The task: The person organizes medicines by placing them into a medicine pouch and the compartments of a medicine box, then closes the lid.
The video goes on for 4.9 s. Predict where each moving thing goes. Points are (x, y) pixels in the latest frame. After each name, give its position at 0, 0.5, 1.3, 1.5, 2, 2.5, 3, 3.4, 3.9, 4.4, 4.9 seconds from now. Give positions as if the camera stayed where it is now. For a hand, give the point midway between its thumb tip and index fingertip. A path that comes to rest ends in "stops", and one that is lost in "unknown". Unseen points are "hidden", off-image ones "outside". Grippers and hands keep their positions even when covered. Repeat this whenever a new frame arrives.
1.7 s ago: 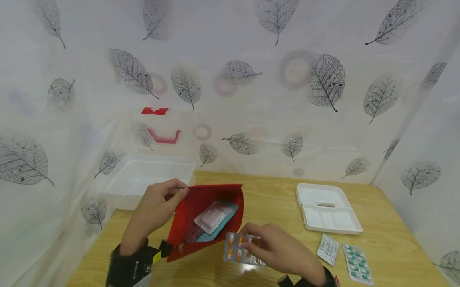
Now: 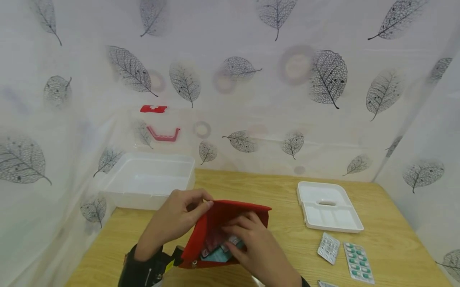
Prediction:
red zip pouch: (223, 231) (227, 226) (240, 229) (246, 223) (253, 211) (249, 221) (241, 220) (229, 223) (234, 219) (222, 234) (213, 247)
left hand: (212, 205) (210, 201) (228, 212) (235, 218) (235, 230) (234, 238) (201, 230) (182, 222) (196, 221) (213, 229) (217, 243)
right hand: (222, 238) (208, 257) (224, 257) (230, 248) (238, 233) (255, 221) (281, 205) (278, 208) (277, 210) (260, 224) (245, 238)

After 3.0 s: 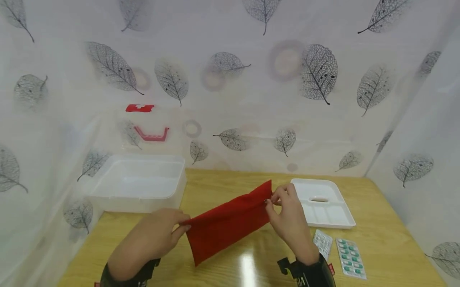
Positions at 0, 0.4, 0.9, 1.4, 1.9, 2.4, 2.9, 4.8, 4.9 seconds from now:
red zip pouch: (229, 223) (217, 226) (222, 222) (210, 238) (200, 252) (142, 236) (135, 172) (141, 188) (141, 191)
left hand: (190, 233) (170, 226) (185, 224) (202, 232) (207, 247) (144, 227) (132, 167) (174, 175) (182, 177)
right hand: (272, 205) (269, 208) (268, 210) (251, 226) (235, 240) (232, 240) (237, 235) (272, 215) (283, 213)

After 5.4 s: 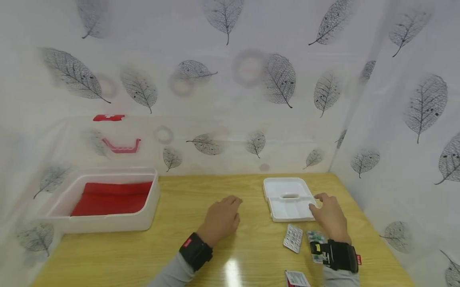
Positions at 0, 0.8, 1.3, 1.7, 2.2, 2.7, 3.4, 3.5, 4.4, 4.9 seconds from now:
white compartment tray: (290, 199) (282, 198) (250, 211) (228, 244) (208, 255) (209, 252) stops
small silver blister pack: (293, 238) (293, 238) (293, 238) (293, 238) (293, 238) (292, 240) (286, 235) (280, 235) (224, 229) (224, 230)
left hand: (238, 206) (261, 205) (234, 232) (219, 259) (182, 233) (183, 238) (184, 234) stops
right hand: (311, 201) (309, 208) (271, 210) (246, 225) (229, 232) (285, 225) (286, 230) (284, 226) (233, 226) (234, 228)

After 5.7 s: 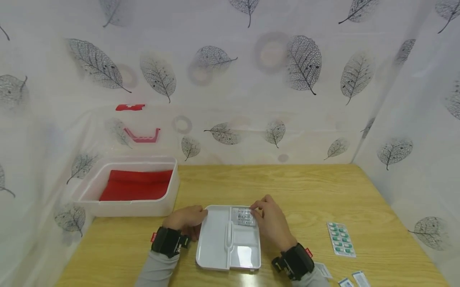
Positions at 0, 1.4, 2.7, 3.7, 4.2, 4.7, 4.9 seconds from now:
green capsule blister pack: (341, 240) (340, 238) (280, 217) (211, 245) stops
right hand: (251, 212) (340, 233) (274, 214) (216, 235) (222, 236) (290, 255) unknown

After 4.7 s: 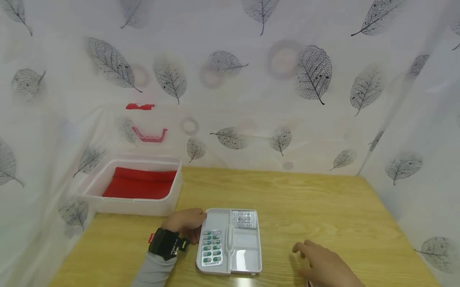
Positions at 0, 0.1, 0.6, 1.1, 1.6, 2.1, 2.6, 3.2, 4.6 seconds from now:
red and white sachets: (309, 284) (313, 285) (324, 286) (325, 285) (295, 263) (250, 255) stops
blue and white sachet: (341, 286) (341, 286) (341, 286) (341, 286) (341, 286) (341, 286) (341, 286) (310, 276) (258, 237)

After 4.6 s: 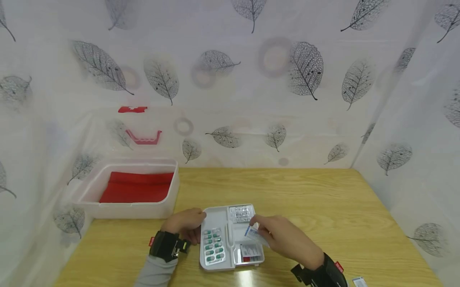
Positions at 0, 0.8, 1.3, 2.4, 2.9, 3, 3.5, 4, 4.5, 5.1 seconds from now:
blue and white sachet: (257, 234) (242, 231) (242, 231) (245, 232) (245, 232) (245, 232) (245, 232) (245, 232) hidden hidden
blue and white sachet: (359, 282) (359, 282) (359, 282) (359, 282) (359, 283) (357, 279) (343, 261) (287, 234) (249, 232) (245, 233)
right hand: (254, 231) (239, 227) (239, 231) (349, 274) (360, 286) unknown

